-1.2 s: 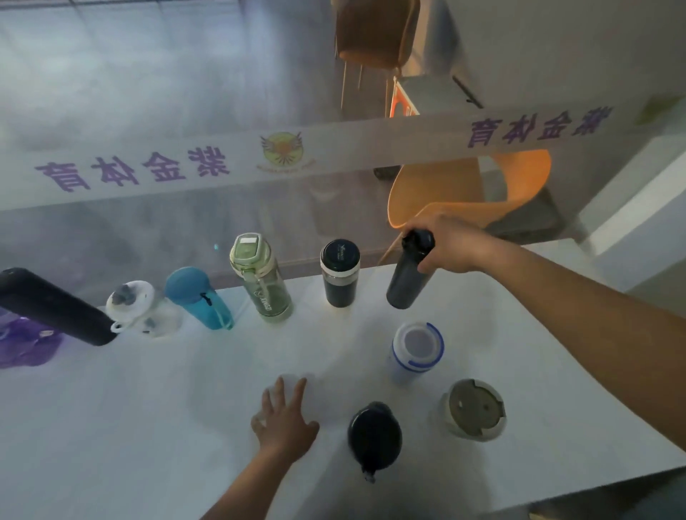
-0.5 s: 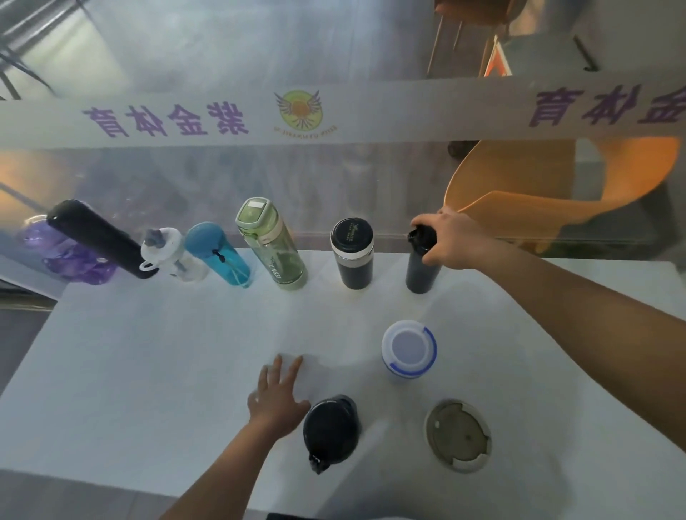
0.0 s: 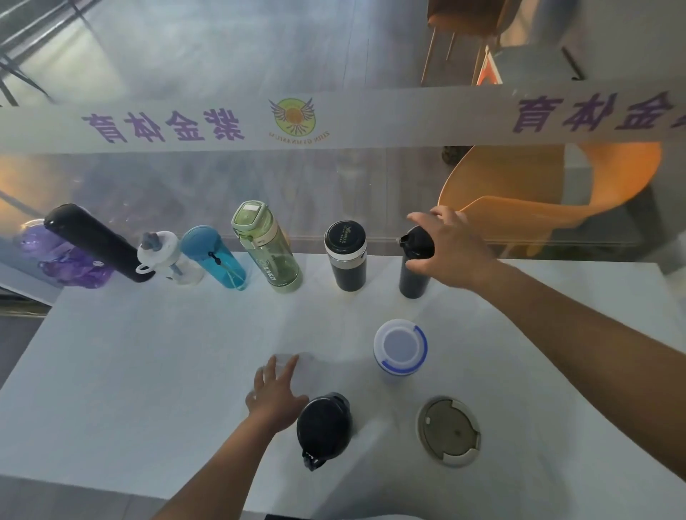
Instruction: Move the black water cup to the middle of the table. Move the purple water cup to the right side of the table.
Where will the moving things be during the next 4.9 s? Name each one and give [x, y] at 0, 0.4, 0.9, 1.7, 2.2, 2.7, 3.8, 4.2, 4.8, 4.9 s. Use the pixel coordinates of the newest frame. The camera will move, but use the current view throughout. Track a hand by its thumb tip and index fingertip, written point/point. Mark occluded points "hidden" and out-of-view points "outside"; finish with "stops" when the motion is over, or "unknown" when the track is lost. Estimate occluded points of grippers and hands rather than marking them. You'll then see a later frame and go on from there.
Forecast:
pale purple cup with blue rings: [400, 347] [400, 347] [482, 303] [499, 266] [500, 268] stops
glossy black cup with strap: [324, 428] [324, 428] [324, 428] [324, 428] [324, 428] [323, 432] [598, 334] [592, 275] [579, 272] [581, 273]
left hand: [306, 394]/[296, 353] [323, 373]/[314, 336] [339, 367]/[332, 328] [332, 373]/[333, 331] [328, 379]/[330, 337] [306, 419]/[308, 372] [388, 369]/[372, 335] [382, 399]/[365, 359] [378, 406]/[369, 366] [380, 406]/[368, 367]
right hand: [406, 263]/[411, 219] [392, 374]/[375, 321] [484, 310]/[484, 263] [501, 266]/[507, 225] [495, 268]/[513, 222] [311, 470]/[305, 401] [609, 344]/[624, 295] [607, 279]/[621, 237] [594, 274]/[608, 229] [594, 279]/[614, 225]

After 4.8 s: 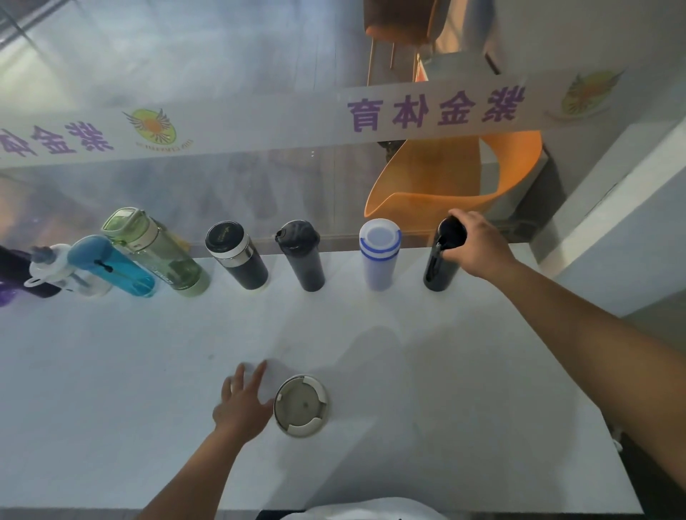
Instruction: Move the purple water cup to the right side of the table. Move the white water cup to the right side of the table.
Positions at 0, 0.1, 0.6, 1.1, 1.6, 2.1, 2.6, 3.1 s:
white cup with olive lid: [301, 405] [301, 405] [301, 405] [332, 404] [525, 319] [514, 263] [516, 259] [518, 259]
left hand: [268, 394]/[263, 357] [270, 393]/[263, 358] [274, 398]/[263, 363] [292, 408]/[293, 363] [353, 416]/[348, 371] [384, 424]/[368, 378] stops
right hand: [442, 253]/[452, 213] [439, 258]/[453, 209] [293, 442]/[291, 372] [308, 433]/[332, 377] [505, 331]/[533, 289] [508, 264]/[523, 227] [512, 263]/[524, 224] [522, 265]/[523, 225]

